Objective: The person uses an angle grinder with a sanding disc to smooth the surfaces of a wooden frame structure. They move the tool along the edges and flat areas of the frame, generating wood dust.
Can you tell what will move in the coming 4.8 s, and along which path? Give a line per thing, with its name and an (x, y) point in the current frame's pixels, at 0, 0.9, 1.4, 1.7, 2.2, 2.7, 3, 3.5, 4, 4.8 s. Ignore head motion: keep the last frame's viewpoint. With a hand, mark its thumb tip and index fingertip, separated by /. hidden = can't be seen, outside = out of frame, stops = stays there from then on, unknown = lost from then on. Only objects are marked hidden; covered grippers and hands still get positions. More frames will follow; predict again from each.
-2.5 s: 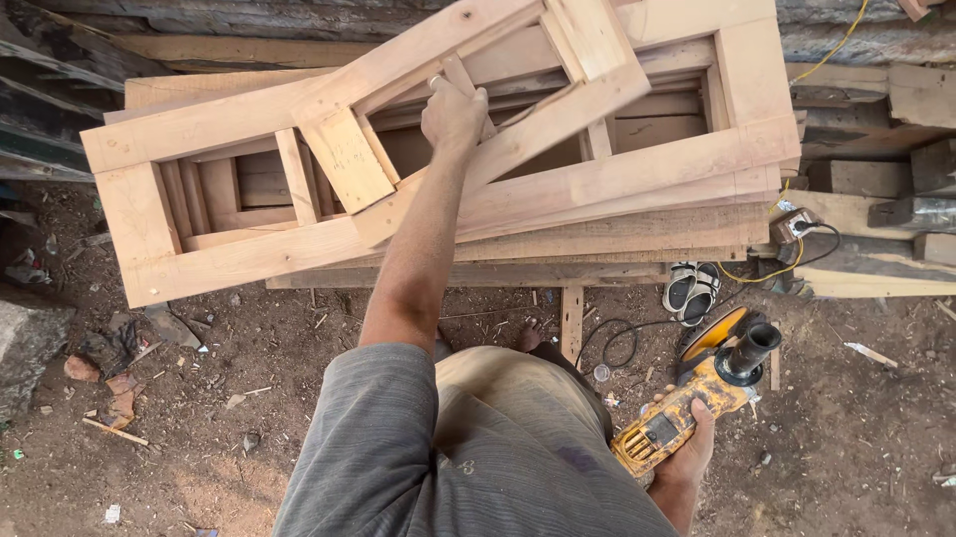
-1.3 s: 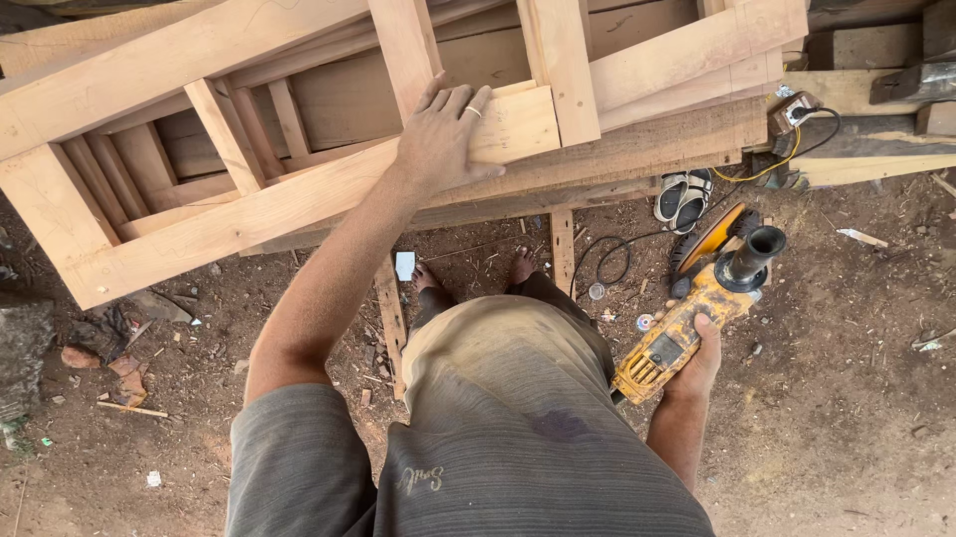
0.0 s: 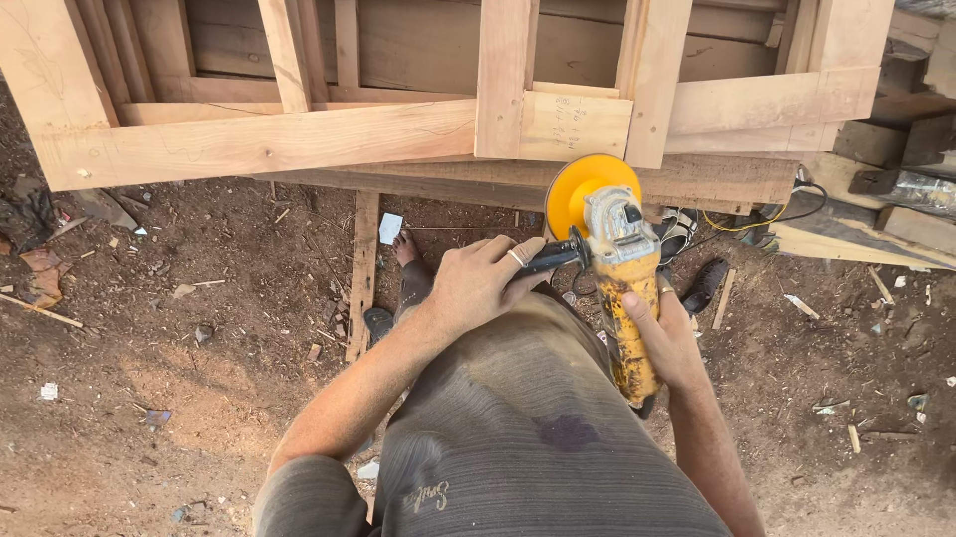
yellow angle grinder with sanding disc: (621, 268) (606, 205) (600, 193) (602, 174) (600, 181) (602, 204) (609, 169) (618, 169) (629, 184) (638, 195)
left hand: (544, 280)/(543, 234) (528, 232)/(529, 196) (522, 226)/(520, 189) (526, 217)/(524, 179) (523, 219)/(523, 181) (529, 239)/(529, 201) (531, 209)/(531, 172) (536, 203)/(540, 167) (544, 212)/(549, 175) (556, 217)/(565, 180)
right hand: (628, 297)/(639, 282) (616, 233)/(648, 176) (613, 223)/(644, 164) (617, 205)/(645, 150) (613, 203)/(636, 150) (611, 228)/(638, 176) (625, 197)/(651, 153) (631, 201)/(658, 156) (640, 206)/(667, 165) (649, 214)/(677, 168)

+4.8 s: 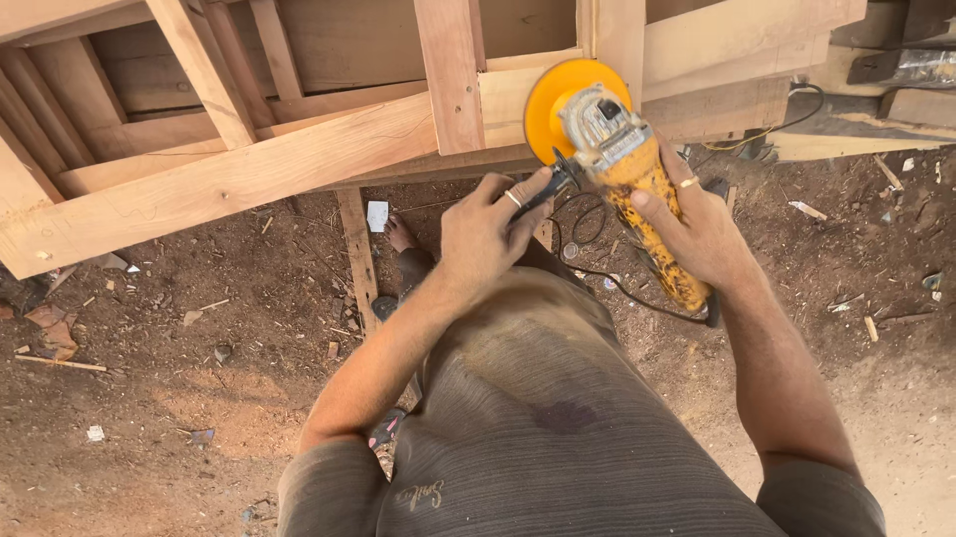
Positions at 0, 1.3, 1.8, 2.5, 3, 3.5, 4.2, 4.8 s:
yellow angle grinder with sanding disc: (626, 173) (611, 236) (592, 190) (577, 186) (587, 184) (611, 192) (564, 155) (585, 152)
left hand: (542, 209)/(545, 171) (536, 281)/(534, 243) (517, 237)/(516, 202) (500, 227)/(500, 198) (502, 224)/(502, 194) (526, 221)/(530, 190) (487, 198)/(483, 163) (510, 195)/(507, 162)
right hand: (639, 192)/(663, 132) (625, 260)/(645, 198) (602, 217)/(629, 149) (587, 222)/(613, 150) (596, 224)/(626, 154) (614, 224)/(649, 161) (577, 180)/(603, 110) (595, 177)/(626, 102)

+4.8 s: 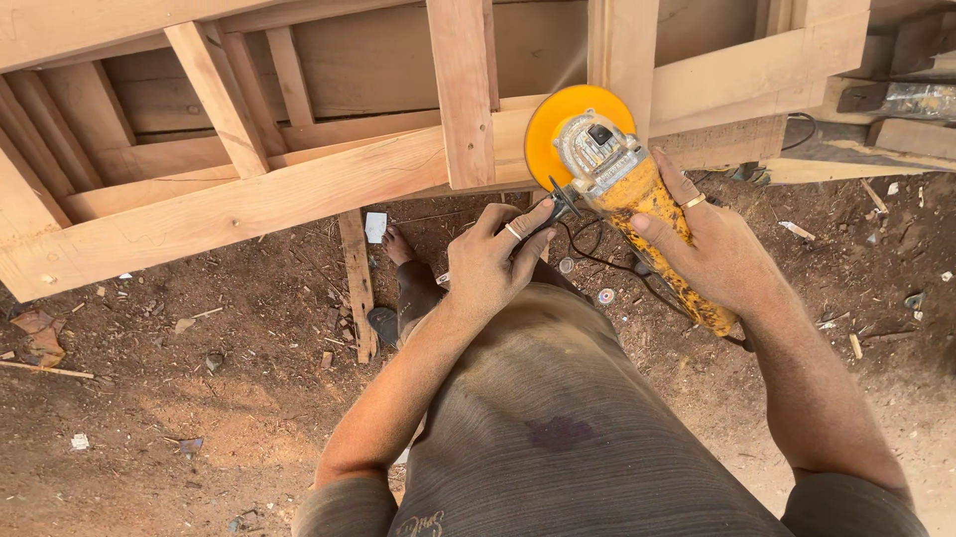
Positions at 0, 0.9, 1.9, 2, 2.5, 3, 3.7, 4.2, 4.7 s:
yellow angle grinder with sanding disc: (627, 195) (672, 223) (675, 219) (674, 218) (614, 214) (654, 224) (678, 227) (680, 228) (605, 181)
left hand: (550, 234)/(549, 203) (591, 251)/(597, 219) (594, 249)/(605, 215) (592, 248)/(600, 215) (542, 255)/(541, 225) (579, 262)/(581, 233) (604, 260)/(608, 231) (602, 261)/(607, 227) (531, 226)/(530, 193)
right hand: (637, 220)/(666, 146) (679, 248)/(714, 184) (678, 245)/(713, 180) (675, 243)/(710, 179) (621, 246)/(648, 175) (658, 257)/(691, 187) (685, 256)/(717, 190) (687, 253)/(718, 187) (613, 207)/(636, 130)

